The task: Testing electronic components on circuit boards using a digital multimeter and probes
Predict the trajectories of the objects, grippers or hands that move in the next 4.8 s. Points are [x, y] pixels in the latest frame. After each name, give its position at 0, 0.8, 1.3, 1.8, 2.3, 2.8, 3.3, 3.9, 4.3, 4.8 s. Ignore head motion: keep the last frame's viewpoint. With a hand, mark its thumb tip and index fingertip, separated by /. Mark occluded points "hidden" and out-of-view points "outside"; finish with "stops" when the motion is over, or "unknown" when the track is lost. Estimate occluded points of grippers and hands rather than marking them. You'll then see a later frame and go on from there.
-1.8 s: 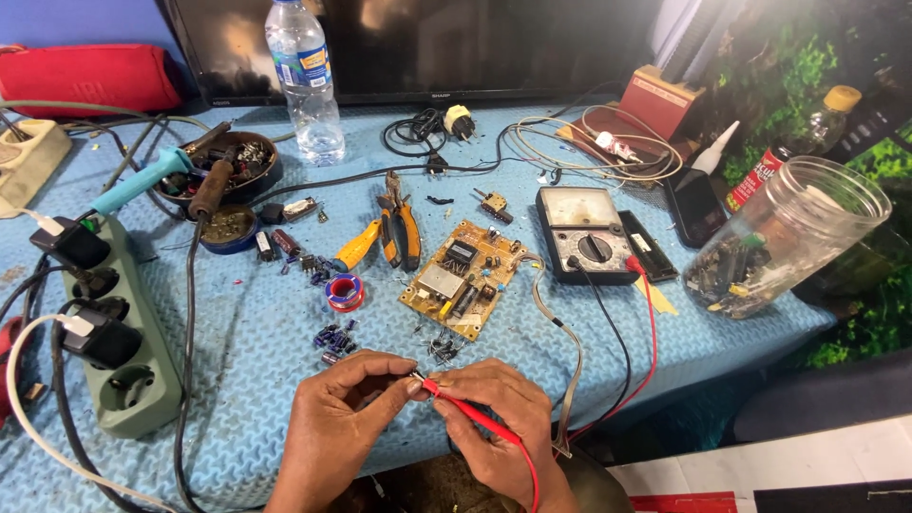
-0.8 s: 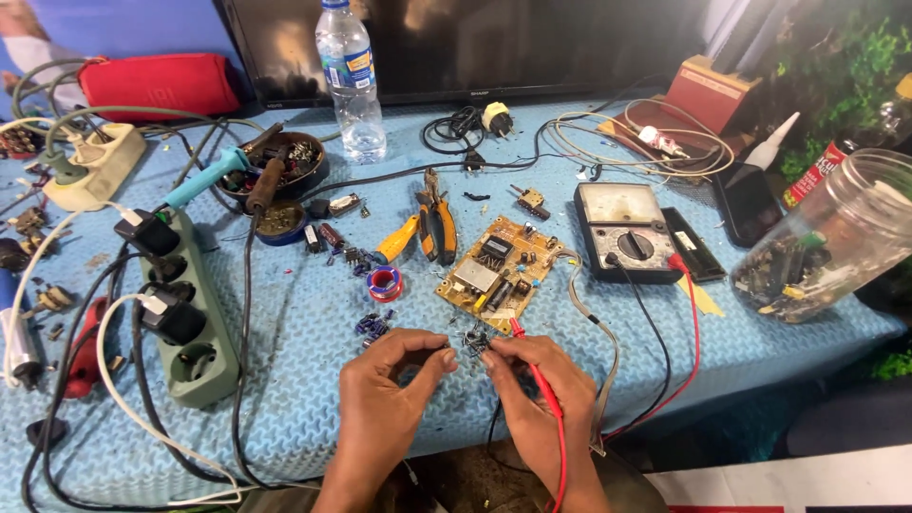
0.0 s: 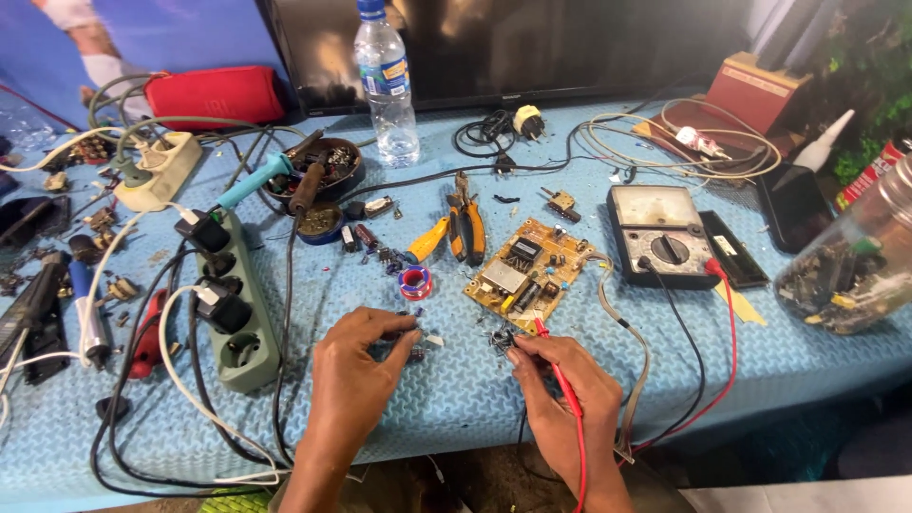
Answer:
black multimeter probe: [527, 358] [530, 362] [532, 366] [531, 366] [532, 366] [531, 367] [533, 366] [532, 375] stops
small dark capacitor: hidden hidden hidden [383, 262] [417, 285] [466, 346] [479, 342] [493, 357] [497, 360] [501, 367]
left hand: [415, 340]/[414, 321] [386, 277]/[388, 269] [388, 276]/[390, 270] [384, 275]/[383, 266] [411, 305]/[415, 282] [456, 342]/[463, 338] [474, 353]/[484, 341] [491, 367]/[490, 357] [492, 367]/[498, 358] [497, 375]/[503, 357]
right hand: [511, 362]/[516, 341] [510, 362]/[515, 344] [510, 365]/[515, 347] [509, 363]/[513, 346] [509, 364]/[512, 346] [507, 364]/[510, 346] [509, 366]/[511, 346] [505, 373]/[508, 355] stops

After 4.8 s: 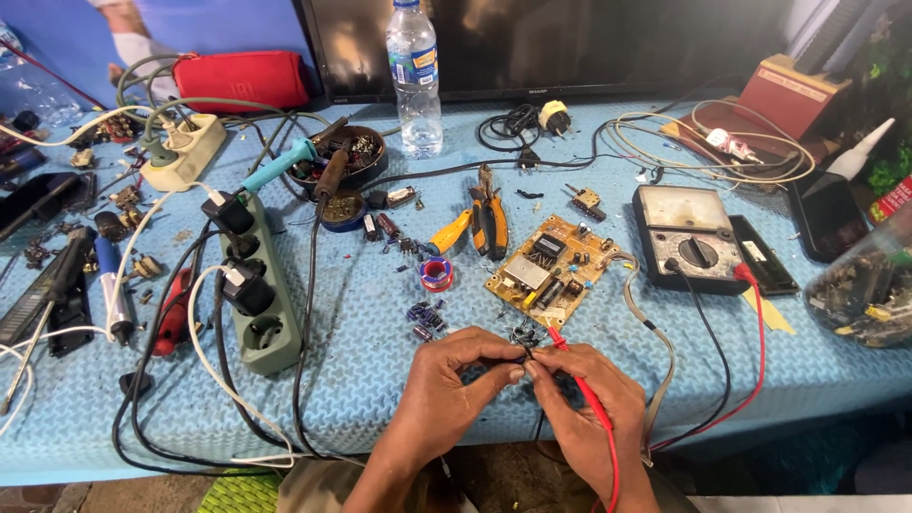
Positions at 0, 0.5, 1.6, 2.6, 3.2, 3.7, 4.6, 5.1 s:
red multimeter probe: [581, 382] [581, 383] [585, 381] [579, 384] [577, 389] [591, 399] [568, 397] [569, 398]
black multimeter probe: [556, 375] [556, 377] [560, 374] [551, 379] [543, 379] [523, 371] [530, 383] [530, 381]
small dark capacitor: [524, 361] [521, 358] [516, 352] [514, 354] [510, 351] stops
right hand: [531, 370]/[533, 351] [529, 371]/[532, 355] [534, 368]/[539, 352] [524, 371]/[530, 359] [519, 380]/[530, 363] [560, 380]/[543, 348] [532, 386]/[528, 366] [532, 384]/[529, 367]

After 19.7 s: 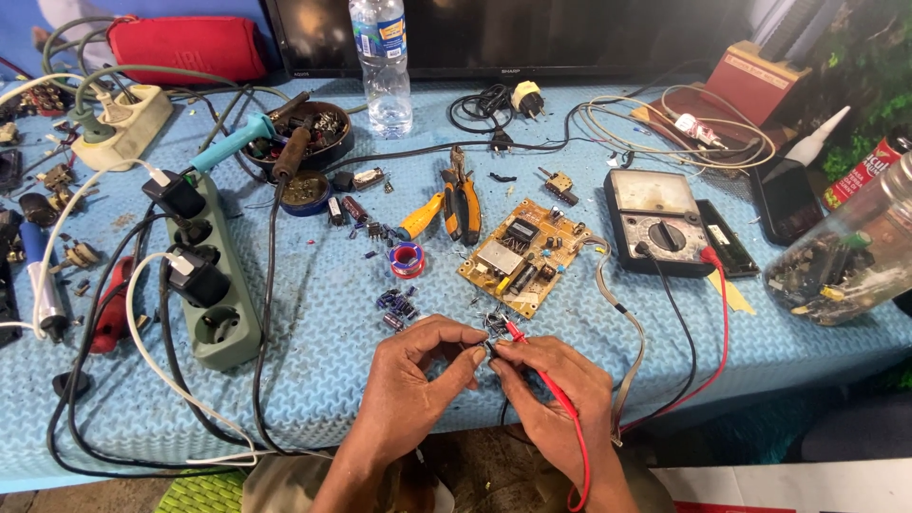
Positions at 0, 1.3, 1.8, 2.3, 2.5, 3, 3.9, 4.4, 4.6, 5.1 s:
small dark capacitor: [486, 343] [482, 341] [407, 340] [396, 327] hidden hidden hidden hidden hidden hidden
small dark capacitor: hidden hidden hidden hidden hidden hidden [407, 282] [480, 347] [479, 351] [479, 355]
left hand: [481, 350]/[487, 343] [477, 349]/[481, 335] [404, 359]/[401, 333] [393, 332]/[391, 320] [405, 316]/[402, 296] [372, 260]/[376, 247] [396, 292]/[400, 276] [471, 364]/[473, 340] [471, 367]/[476, 346] [470, 368]/[481, 349]

